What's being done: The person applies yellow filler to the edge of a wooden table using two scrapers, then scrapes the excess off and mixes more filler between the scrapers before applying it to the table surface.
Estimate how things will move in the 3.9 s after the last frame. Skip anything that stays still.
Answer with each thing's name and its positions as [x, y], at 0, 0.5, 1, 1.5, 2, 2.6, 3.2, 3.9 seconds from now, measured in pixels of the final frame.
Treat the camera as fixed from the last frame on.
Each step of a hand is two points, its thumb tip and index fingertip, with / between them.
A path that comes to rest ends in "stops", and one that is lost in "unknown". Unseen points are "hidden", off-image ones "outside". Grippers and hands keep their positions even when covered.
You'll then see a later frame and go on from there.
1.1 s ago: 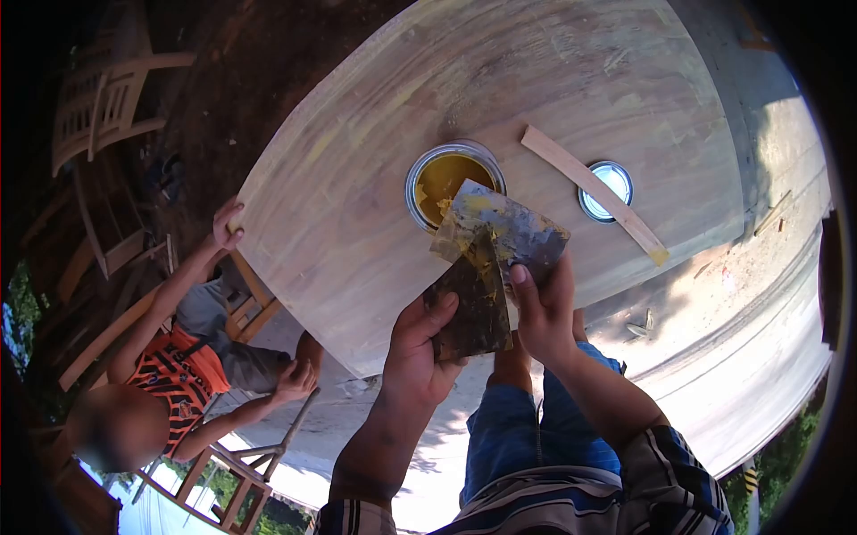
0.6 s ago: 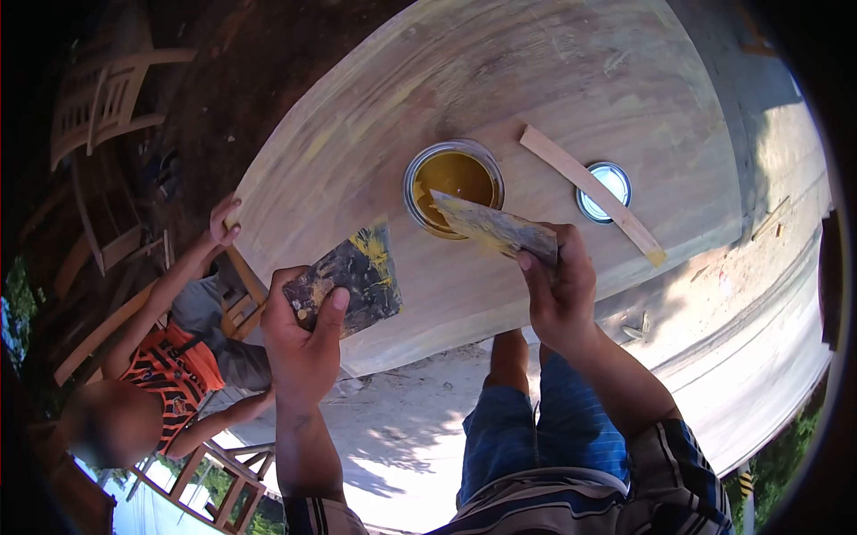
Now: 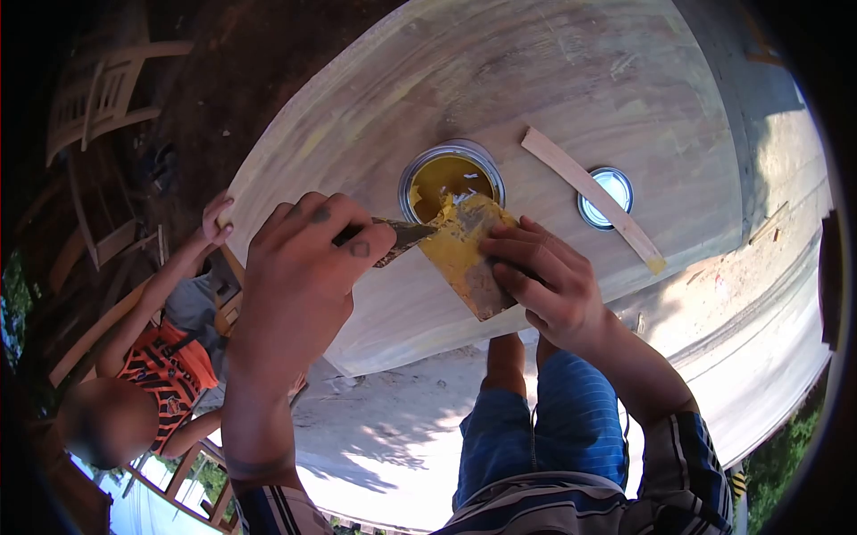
dark metal scraper: [395, 239] [397, 208] [350, 246] [359, 282] [428, 320] [406, 342] [309, 388] [277, 305]
silver scraper with yellow smears: [474, 254] [474, 271] [493, 296] [529, 256] [497, 273] [469, 293] [408, 320] [330, 383]
left hand: [339, 255]/[374, 239] [368, 225]/[386, 200] [337, 222]/[328, 208] [352, 267]/[338, 252] [425, 363]/[441, 344] [398, 369]/[402, 341] [311, 397]/[303, 375] [348, 406]/[328, 380]
right hand: [503, 284]/[508, 272] [504, 298]/[516, 291] [520, 323]/[533, 313] [560, 274]/[560, 250] [521, 301]/[531, 270] [496, 312]/[499, 279] [434, 335]/[430, 305] [360, 409]/[357, 377]

